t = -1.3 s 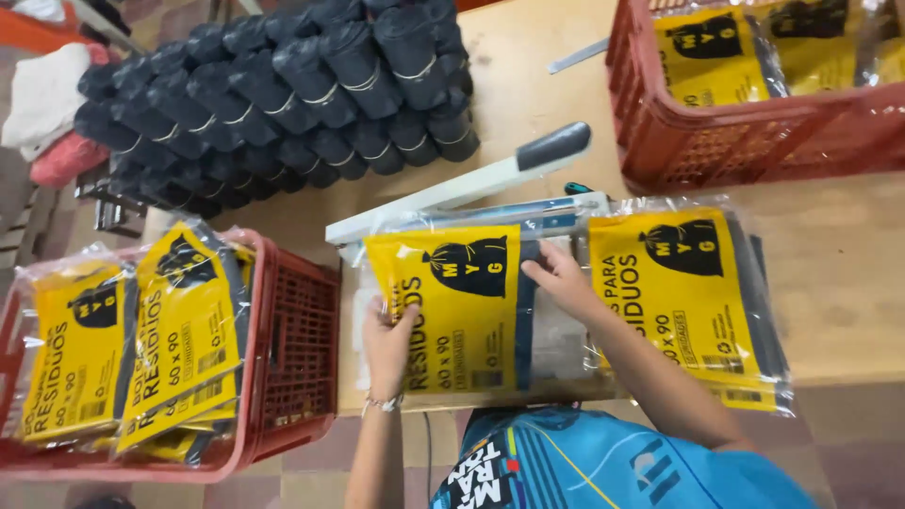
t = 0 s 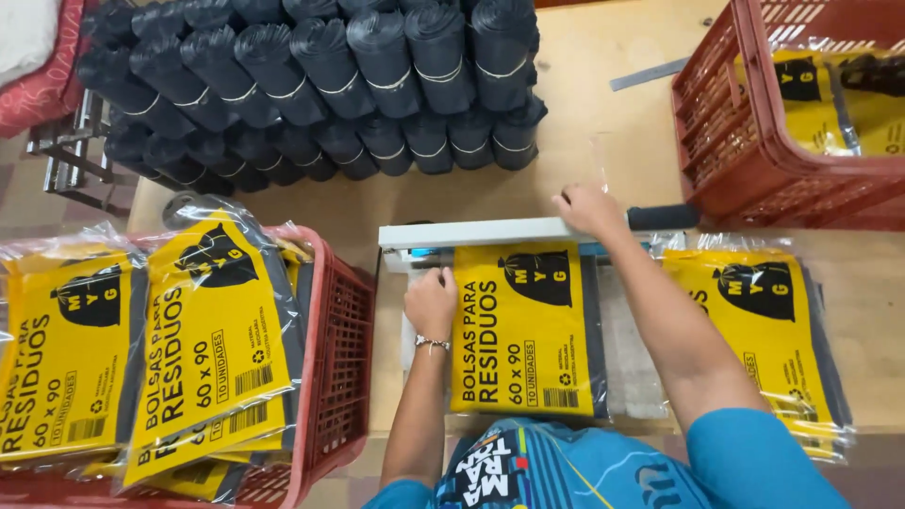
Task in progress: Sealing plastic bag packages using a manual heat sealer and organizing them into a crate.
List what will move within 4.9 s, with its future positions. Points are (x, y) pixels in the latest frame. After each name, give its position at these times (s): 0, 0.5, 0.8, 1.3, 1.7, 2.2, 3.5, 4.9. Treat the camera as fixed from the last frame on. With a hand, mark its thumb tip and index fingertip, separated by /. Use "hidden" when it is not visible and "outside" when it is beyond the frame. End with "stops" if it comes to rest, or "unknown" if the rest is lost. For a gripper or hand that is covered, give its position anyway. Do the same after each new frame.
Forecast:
yellow trash bag package: (526, 328) (526, 326) (526, 328) (530, 325) (534, 324) (633, 338) (815, 408) outside
stack of yellow trash bag packages: (749, 339) (749, 339) (749, 339) (749, 339) (749, 339) (749, 339) (819, 417) outside
white heat sealer lever with black grip: (537, 229) (535, 237) (535, 236) (539, 228) (555, 206) (536, 214) (536, 214) hidden
left hand: (449, 273)/(446, 279) (472, 299)/(459, 314) (477, 311)/(466, 326) (482, 310)/(468, 324) (491, 314)/(473, 314) (637, 349)/(644, 351) (862, 440)/(789, 402) outside
right hand: (554, 196)/(564, 202) (556, 202)/(561, 208) (556, 201)/(561, 207) (557, 196)/(562, 201) (556, 231)/(569, 228) (669, 333)/(685, 300) (867, 441)/(867, 420) outside

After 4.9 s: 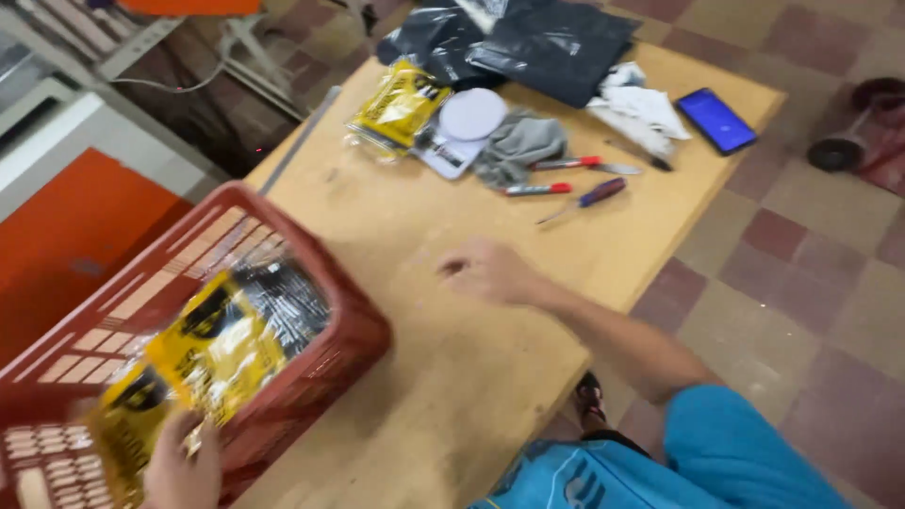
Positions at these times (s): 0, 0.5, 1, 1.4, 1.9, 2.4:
yellow trash bag package: (219, 346) (238, 339) stops
stack of yellow trash bag packages: (226, 351) (244, 344) stops
left hand: (206, 423)/(199, 414) (431, 419)/(426, 415) unknown
right hand: (447, 284)/(441, 272) (731, 153)/(747, 141) (711, 145)/(733, 140) (762, 144)/(745, 145) (762, 156)/(758, 157) (711, 308)/(702, 310)

